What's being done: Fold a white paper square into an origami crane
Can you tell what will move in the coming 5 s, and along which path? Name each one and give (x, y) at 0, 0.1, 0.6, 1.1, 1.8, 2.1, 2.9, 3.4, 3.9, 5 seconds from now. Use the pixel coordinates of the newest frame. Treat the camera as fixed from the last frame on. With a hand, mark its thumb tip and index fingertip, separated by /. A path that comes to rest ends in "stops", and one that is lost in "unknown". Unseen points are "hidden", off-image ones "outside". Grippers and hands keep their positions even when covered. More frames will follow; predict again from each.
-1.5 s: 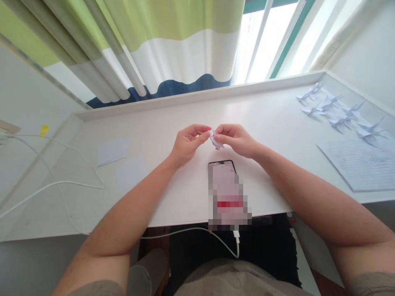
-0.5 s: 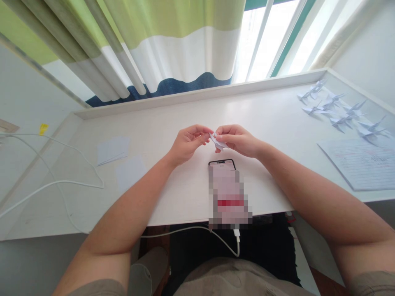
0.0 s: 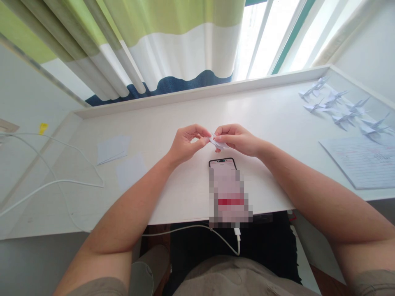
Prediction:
white origami crane: (215, 142) (215, 142) (215, 137) (214, 131) stops
left hand: (211, 140)/(209, 139) (211, 140)/(209, 139) (210, 131)/(207, 135) (202, 121)/(207, 131) (212, 135)/(211, 132) (215, 137)/(211, 136) (212, 135)/(210, 137) (207, 133)/(208, 135) (211, 134)/(209, 137) (212, 135)/(211, 135)
right hand: (213, 140)/(216, 143) (213, 141)/(216, 143) (211, 135)/(215, 138) (209, 135)/(214, 138) (211, 134)/(216, 141) stops

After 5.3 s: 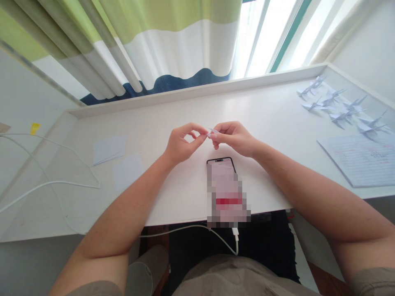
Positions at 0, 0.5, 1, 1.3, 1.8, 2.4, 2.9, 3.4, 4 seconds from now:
left hand: (208, 135)/(207, 135) (207, 136)/(206, 138) (207, 135)/(206, 136) (208, 135)/(207, 139) (209, 132)/(206, 132) (208, 132)/(205, 134) (209, 130)/(207, 132) (202, 125)/(199, 130) (205, 127)/(201, 131)
right hand: (209, 138)/(214, 142) (208, 138)/(213, 143) (208, 137)/(213, 141) (208, 136)/(213, 139) (207, 134)/(211, 136) (207, 132)/(210, 137) (208, 131)/(212, 137) (213, 128)/(210, 128) (212, 128)/(214, 128)

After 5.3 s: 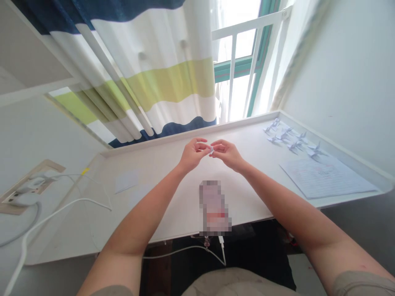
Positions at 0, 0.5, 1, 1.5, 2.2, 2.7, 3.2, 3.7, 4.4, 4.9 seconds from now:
white origami crane: (211, 150) (276, 146) (283, 148) (282, 153) (284, 146) (284, 151) stops
left hand: (214, 149)/(207, 143) (275, 147)/(277, 137) (280, 148)/(279, 149) (264, 148)/(267, 145) (240, 153)/(241, 152) (234, 151)/(236, 150) (177, 160)/(180, 157) (137, 196)/(135, 187) (138, 197)/(138, 187) (136, 198)/(138, 190)
right hand: (208, 154)/(212, 149) (274, 150)/(276, 150) (284, 151)/(284, 151) (291, 153)/(286, 144) (288, 149)/(281, 147) (291, 136)/(285, 133) (202, 152)/(201, 153) (142, 203)/(138, 191) (143, 194)/(141, 187) (149, 188)/(147, 182)

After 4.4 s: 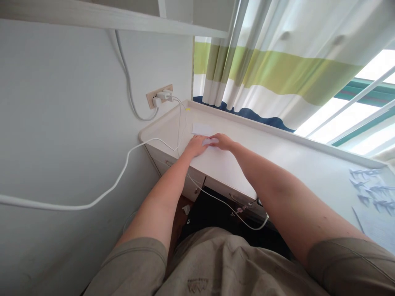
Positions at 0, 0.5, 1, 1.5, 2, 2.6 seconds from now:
white paper square: (209, 142) (212, 141) (214, 139) (215, 138) (219, 135) (261, 142)
left hand: (208, 143)/(209, 137) (206, 143)/(208, 140) (207, 141)/(210, 139) (207, 140)/(208, 135) (206, 142)/(206, 136) (257, 143)/(252, 138)
right hand: (209, 145)/(208, 139) (214, 144)/(212, 139) (213, 143)/(215, 134) (216, 135)/(220, 133) (220, 132)/(223, 134) (264, 139)/(265, 141)

